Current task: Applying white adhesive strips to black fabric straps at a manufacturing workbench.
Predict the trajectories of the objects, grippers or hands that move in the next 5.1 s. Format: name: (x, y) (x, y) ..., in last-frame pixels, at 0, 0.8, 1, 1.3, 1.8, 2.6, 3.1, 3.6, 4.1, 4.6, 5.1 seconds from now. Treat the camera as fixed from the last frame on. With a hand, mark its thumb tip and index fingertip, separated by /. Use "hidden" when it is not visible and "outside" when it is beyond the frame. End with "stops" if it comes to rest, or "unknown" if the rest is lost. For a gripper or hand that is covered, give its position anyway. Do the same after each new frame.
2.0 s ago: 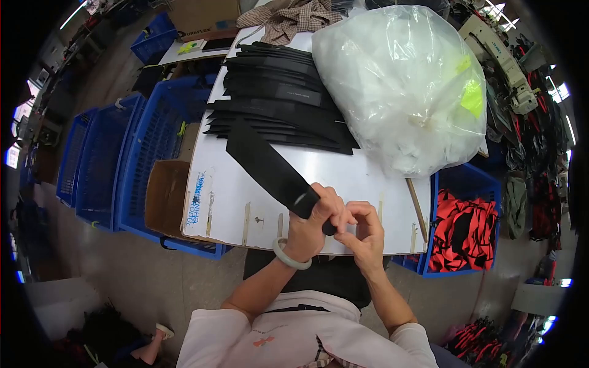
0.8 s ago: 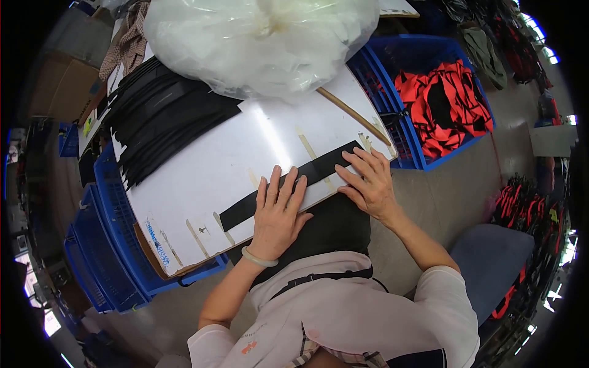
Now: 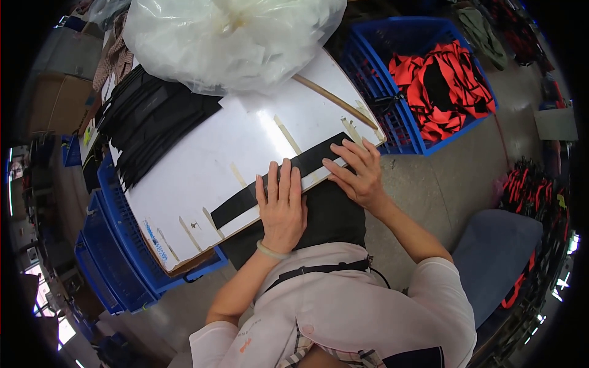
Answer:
black fabric strap: (281, 179) (282, 176) (284, 175) (285, 175) (290, 174) (289, 175) (284, 176) (279, 185) (183, 188) (177, 191) (172, 191)
black fabric strap: hidden hidden hidden hidden hidden hidden hidden hidden hidden (130, 140) (195, 180)
left hand: (300, 199)/(298, 168) (305, 197)/(302, 167) (305, 194)/(301, 166) (304, 192)/(301, 167) (313, 188)/(306, 162) (312, 194)/(304, 167) (309, 194)/(306, 169) (296, 187)/(293, 168) (182, 205)/(179, 193) (171, 203)/(163, 193) (181, 179)/(191, 166)
right hand: (333, 178)/(328, 162) (335, 174)/(331, 159) (336, 174)/(332, 158) (336, 174)/(332, 160) (241, 207)/(235, 199) (229, 213)/(231, 208) (265, 168)/(266, 161) (326, 154)/(322, 148) (175, 134)/(172, 128) (147, 134)/(154, 129) (240, 181)/(250, 176)

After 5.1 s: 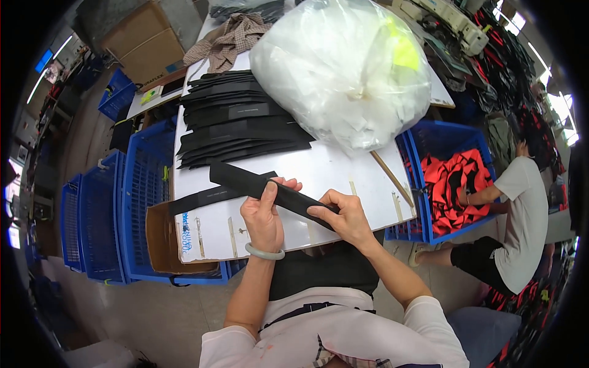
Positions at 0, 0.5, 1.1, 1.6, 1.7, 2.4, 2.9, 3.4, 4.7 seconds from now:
black fabric strap: (276, 193) (297, 184) (299, 178) (305, 197) (301, 200) (301, 194) (297, 196) (299, 195) (292, 205)
white translucent strip: hidden hidden hidden hidden (345, 122) (333, 192) (332, 204) (335, 206) (327, 218)
left hand: (271, 185)/(280, 180) (287, 162)/(303, 172) (306, 161)/(310, 171) (299, 162)/(300, 178) (296, 165)/(297, 180) (331, 195)/(328, 190) (328, 205)/(329, 188) (329, 211)/(332, 196) (265, 168)/(279, 186)
right hand: (312, 210)/(319, 211) (322, 202)/(327, 200) (319, 208)/(327, 195) (351, 122)/(361, 118) (358, 127)/(366, 125) (333, 210)/(342, 183) (337, 214)/(342, 195) (341, 200)/(339, 197) (327, 225)/(337, 217)

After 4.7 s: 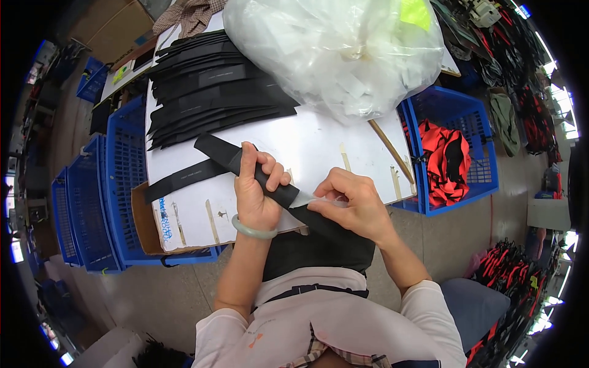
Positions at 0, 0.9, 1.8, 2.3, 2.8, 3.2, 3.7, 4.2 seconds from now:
black fabric strap: (272, 186) (261, 180) (250, 177) (248, 178) (240, 174) (247, 173) (255, 172) (252, 163)
white translucent strip: (315, 200) (296, 196) hidden hidden hidden hidden hidden hidden
left hand: (238, 144)/(256, 163) (223, 147)/(247, 162) (216, 150)/(241, 164) (212, 150)/(236, 169) (218, 156)/(256, 173) (214, 152)/(247, 166) (226, 145)/(252, 162) (234, 143)/(268, 160)
right hand: (315, 208)/(326, 198) (304, 205)/(306, 199) (281, 230)/(281, 199) (286, 228)/(283, 199) (294, 202)/(299, 187) (325, 172)/(329, 172) (309, 187)/(315, 189) (314, 184)/(317, 177)

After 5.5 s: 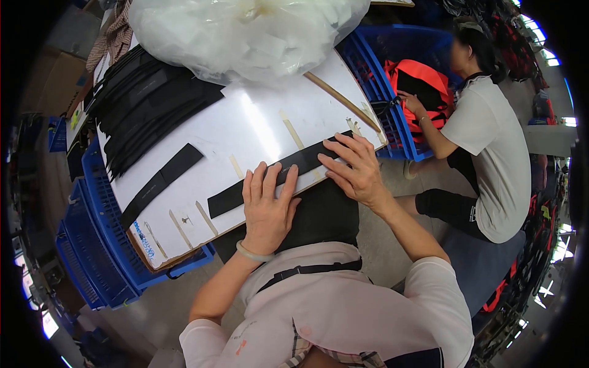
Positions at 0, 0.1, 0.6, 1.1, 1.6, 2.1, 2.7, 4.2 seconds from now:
black fabric strap: (281, 172) (280, 174) (282, 173) (281, 174) (282, 173) (281, 173) (281, 175) (269, 186)

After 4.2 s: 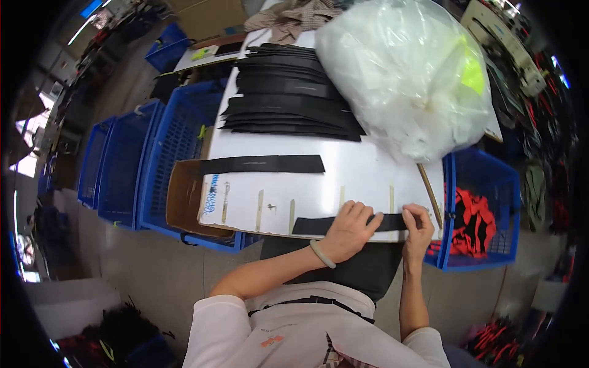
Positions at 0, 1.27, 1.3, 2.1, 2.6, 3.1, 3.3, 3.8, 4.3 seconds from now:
black fabric strap: (352, 224) (261, 170) stops
black fabric strap: hidden (288, 123) (292, 124) (475, 270) (473, 269) (478, 273) (477, 264) (461, 251) (445, 245)
left hand: (372, 233)/(383, 217) (276, 161)/(280, 140) (280, 147)/(286, 128) (498, 254)/(496, 258) (503, 242)/(499, 247) (504, 262)/(498, 267) (505, 245)/(499, 248) (482, 232)/(476, 244) (460, 240)/(452, 249)
right hand: (409, 214)/(410, 211) (311, 117)/(311, 126) (319, 124)/(320, 135) (459, 283)/(449, 289) (460, 280)/(452, 295) (459, 282)/(449, 283) (465, 277)/(459, 288) (447, 272)/(441, 279) (425, 265)/(422, 273)

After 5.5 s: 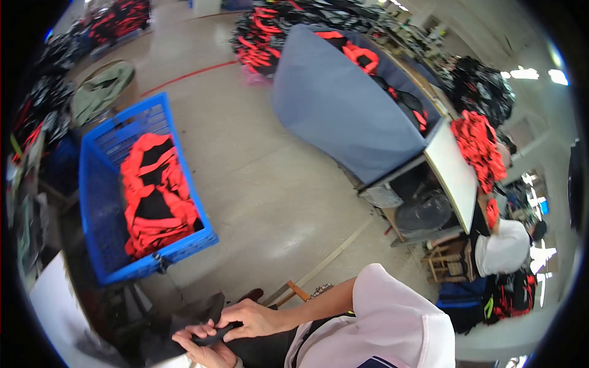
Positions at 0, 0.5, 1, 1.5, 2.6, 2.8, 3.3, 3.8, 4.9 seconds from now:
black fabric strap: (207, 339) outside outside outside outside outside outside stops
left hand: (177, 337)/(195, 337) outside outside outside outside outside outside outside outside
right hand: (229, 341)/(223, 328) outside outside outside outside outside outside outside outside

